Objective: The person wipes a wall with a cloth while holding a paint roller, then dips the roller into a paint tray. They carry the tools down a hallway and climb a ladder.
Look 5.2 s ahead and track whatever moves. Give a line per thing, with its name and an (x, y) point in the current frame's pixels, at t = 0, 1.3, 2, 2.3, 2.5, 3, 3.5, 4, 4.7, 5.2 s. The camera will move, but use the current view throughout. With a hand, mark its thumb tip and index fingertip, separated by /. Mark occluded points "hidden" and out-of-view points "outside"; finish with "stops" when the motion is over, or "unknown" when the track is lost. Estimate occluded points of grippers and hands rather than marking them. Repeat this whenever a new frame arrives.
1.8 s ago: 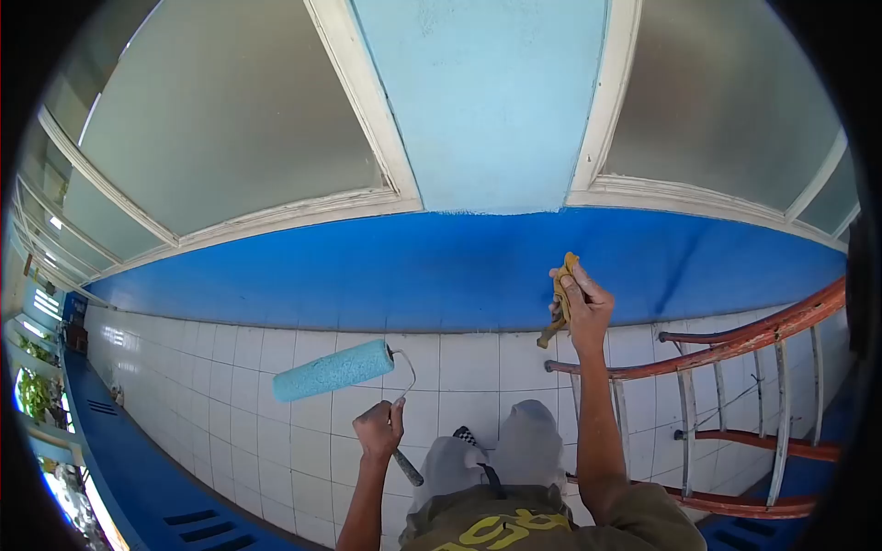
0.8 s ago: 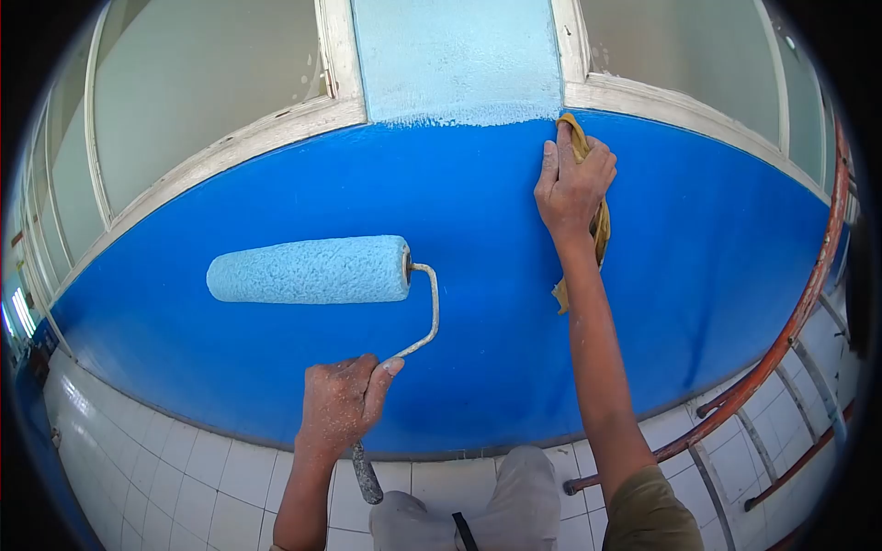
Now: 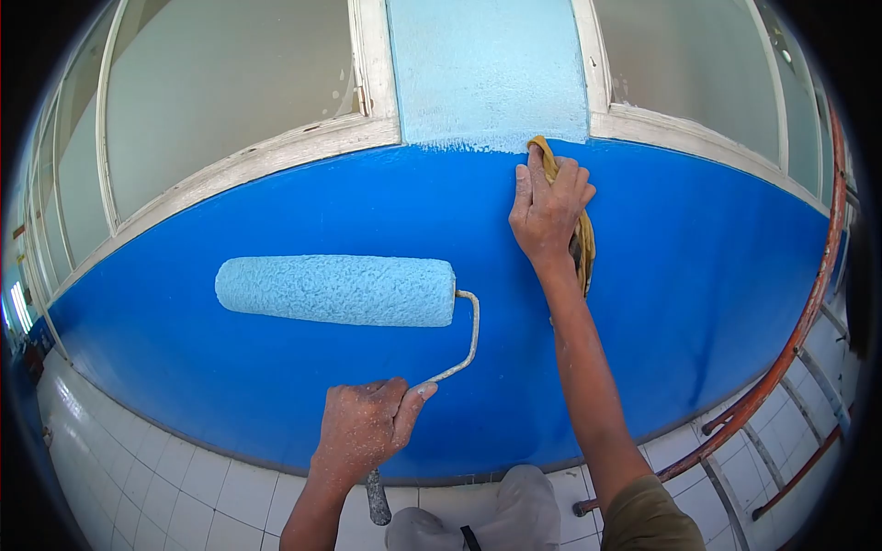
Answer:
light blue paint roller: (353, 292) (321, 309) (328, 322) (341, 318) (350, 318) (359, 315) (375, 313) (370, 309) (378, 303) (382, 302)
yellow cloth: (582, 231) (497, 220) (519, 347) (592, 313) (583, 328) (582, 309) (585, 279) (597, 293) (593, 201) (584, 185)
left hand: (423, 387)/(394, 418) (397, 397)/(374, 428) (406, 408)/(380, 439) (414, 408)/(387, 438) (421, 407)/(394, 437) (434, 404)/(404, 431) (444, 400)/(416, 427) (441, 398)/(414, 424) (451, 393)/(421, 420) (456, 389)/(429, 415)
right hand: (519, 168)/(532, 149) (409, 179)/(414, 153) (537, 259)/(528, 260) (616, 279)/(608, 259) (597, 310)/(603, 270) (628, 263)/(615, 238) (611, 213)/(613, 197) (588, 252)/(599, 271) (577, 177)/(582, 173) (559, 168)/(568, 167)

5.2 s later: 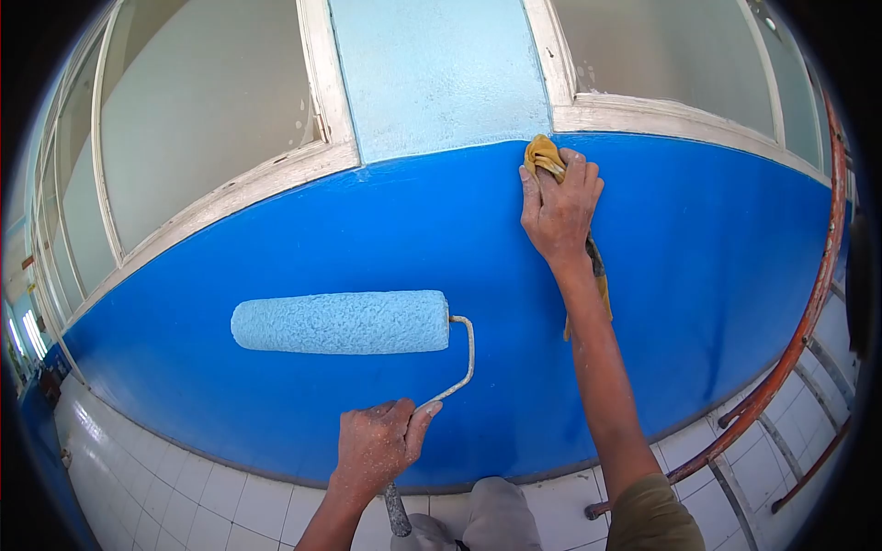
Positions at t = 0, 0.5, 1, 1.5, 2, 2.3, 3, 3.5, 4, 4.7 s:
light blue paint roller: (356, 324) (354, 323) (354, 329) (361, 333) (352, 338) (351, 339) (343, 339) (336, 343) (328, 341) (296, 361)
yellow cloth: (557, 186) (567, 178) (550, 178) (525, 176) (490, 176) (468, 178) (426, 186) (413, 188) (417, 194) (531, 306)
left hand: (432, 404)/(407, 430) (429, 403)/(405, 430) (427, 408)/(402, 435) (431, 411)/(404, 436) (420, 414)/(396, 439) (420, 413)/(395, 437) (414, 412)/(388, 438) (412, 416)/(388, 440) (408, 412)/(387, 440) (376, 421)/(359, 452)
right hand: (527, 172)/(539, 169) (536, 166)/(548, 165) (525, 166)/(536, 165) (493, 175)/(507, 174) (460, 182)/(474, 178) (440, 186)/(453, 178) (401, 196)/(414, 185) (390, 200)/(401, 197) (395, 210)/(405, 196) (519, 244)/(519, 242)

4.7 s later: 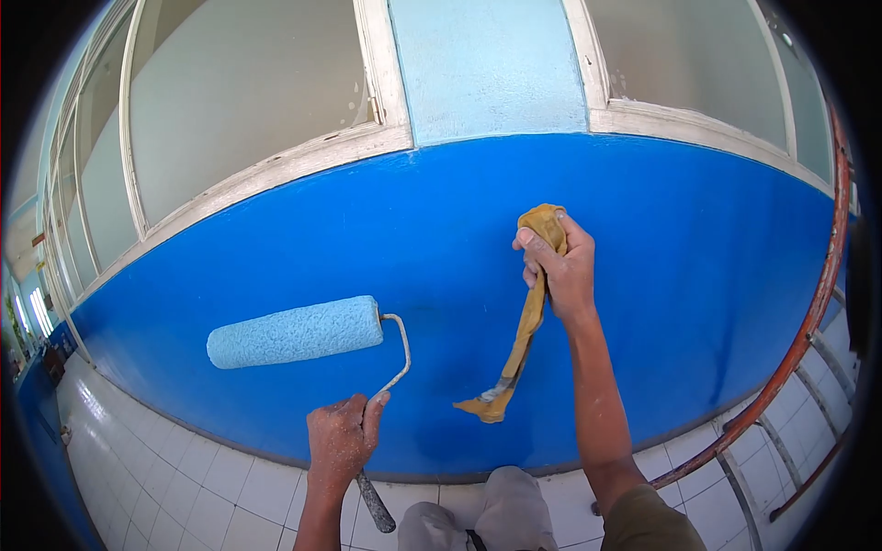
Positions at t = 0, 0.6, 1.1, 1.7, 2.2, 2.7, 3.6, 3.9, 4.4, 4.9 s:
light blue paint roller: (310, 332) (340, 316) (342, 321) (340, 325) (339, 328) (339, 330) (339, 329) (342, 329) stops
yellow cloth: (533, 289) (605, 159) (575, 165) (533, 166) (509, 165) (481, 166) (599, 214) (556, 203) (537, 215) (605, 208)
left hand: (382, 394)/(363, 423) (409, 384)/(389, 412) stops
right hand: (523, 231)/(524, 230) (583, 151)/(591, 147) (547, 161)/(556, 162) (506, 166)/(516, 167) (480, 169)/(491, 162) (454, 172)/(466, 161) (548, 155)/(558, 153) (496, 156)/(507, 157) (508, 160)/(514, 155) (546, 150)/(556, 151)

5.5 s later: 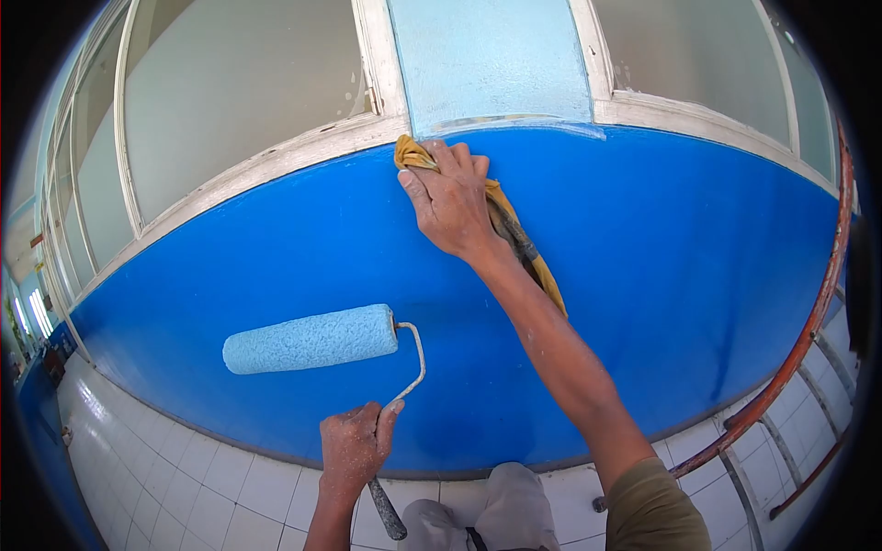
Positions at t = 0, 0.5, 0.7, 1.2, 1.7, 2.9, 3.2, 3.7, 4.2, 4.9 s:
light blue paint roller: (325, 339) (314, 347) (318, 348) (324, 342) (333, 334) (323, 343) (321, 344) (323, 344) (461, 271) (498, 108)
yellow cloth: (493, 207) (500, 289) (559, 267) (636, 200) (605, 200) (458, 189) (427, 204) (499, 455) (546, 528) (546, 528)
left hand: (393, 403)/(376, 433) (383, 404)/(368, 436) (388, 407)/(371, 436) (390, 404)/(373, 435) (398, 399)/(381, 428) (390, 402)/(374, 433) (389, 403)/(374, 434) (398, 409)/(380, 436) (540, 353)/(510, 379) (581, 252)/(558, 202)
right hand: (406, 176)/(412, 171) (523, 236)/(508, 225) (575, 215)/(562, 202) (594, 170)/(601, 158) (573, 173)/(571, 160) (399, 195)/(420, 177) (378, 215)/(387, 197) (484, 424)/(496, 423) (527, 505)/(516, 470) (555, 325)/(564, 287)

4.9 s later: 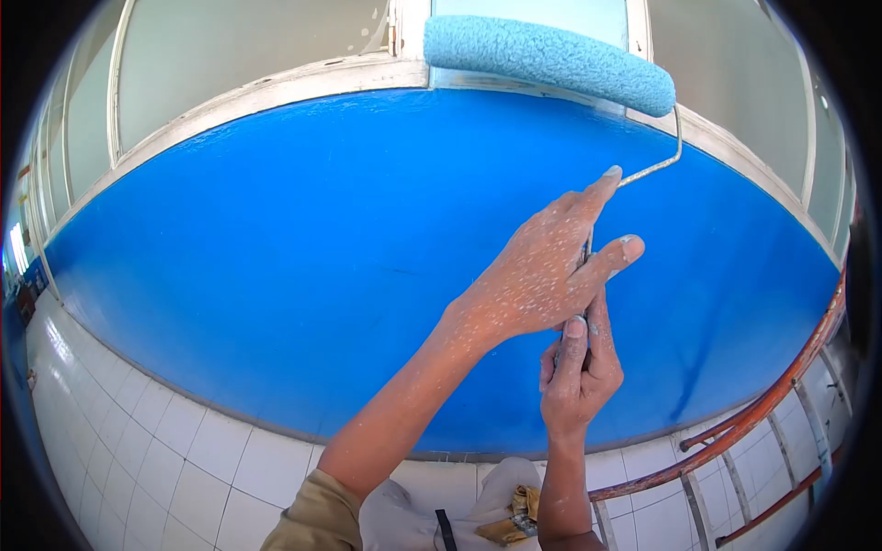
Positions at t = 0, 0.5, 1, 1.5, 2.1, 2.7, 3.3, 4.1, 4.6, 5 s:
light blue paint roller: (562, 63) (530, 72) (542, 68) (546, 72) (552, 85) (554, 70) (547, 69) (544, 77) (543, 72) (541, 64)
left hand: (627, 242)/(603, 182) (555, 260)/(555, 221) (568, 251)/(565, 223) (566, 250)/(560, 221) (572, 269)/(564, 243) (574, 253)/(567, 223) (569, 254)/(564, 227) (566, 261)/(560, 230) (568, 255)/(563, 224) (572, 248)/(567, 221)
right hand: (578, 318)/(591, 277) (558, 289)/(570, 251) (572, 289)/(584, 247) (568, 291)/(581, 246) (576, 306)/(590, 261) (578, 300)/(585, 254) (572, 299)/(587, 251) (572, 307)/(580, 259) (571, 303)/(579, 254) (574, 299)/(581, 252)

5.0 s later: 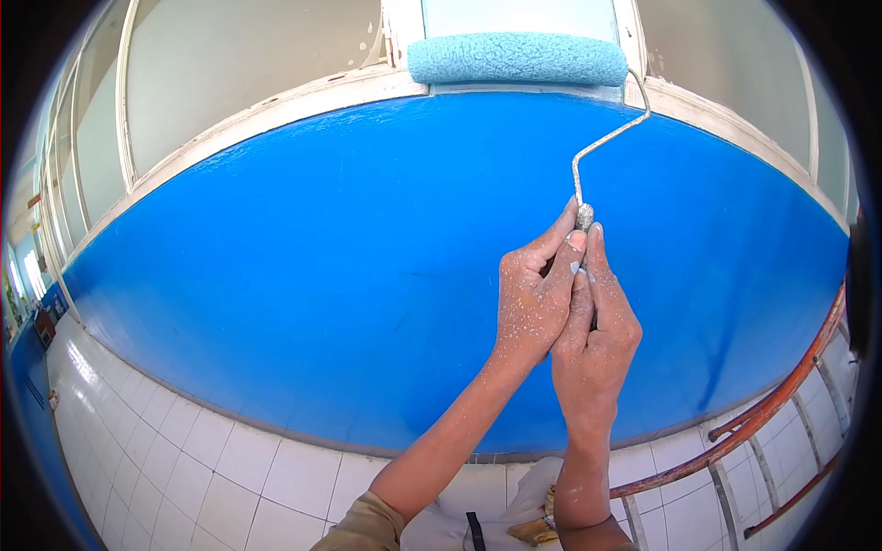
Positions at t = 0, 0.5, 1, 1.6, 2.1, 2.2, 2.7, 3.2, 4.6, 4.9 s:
light blue paint roller: (533, 59) (537, 81) (551, 53) (572, 63) (580, 83) (581, 76) (592, 78) (598, 69) (521, 274) (591, 82)
left hand: (581, 234)/(576, 209) (580, 259)/(573, 230) (599, 228)/(590, 203) (607, 235)/(596, 208) (611, 254)/(603, 226) (611, 246)/(600, 220) (620, 250)/(613, 221) (624, 246)/(617, 217) (561, 403)/(564, 367) (596, 304)/(588, 251)
right hand: (587, 283)/(591, 236) (587, 300)/(593, 253) (604, 276)/(615, 227) (615, 283)/(617, 238) (615, 297)/(623, 253) (617, 290)/(628, 246) (625, 295)/(636, 249) (630, 289)/(641, 242) (507, 469)/(512, 453) (572, 346)/(598, 304)

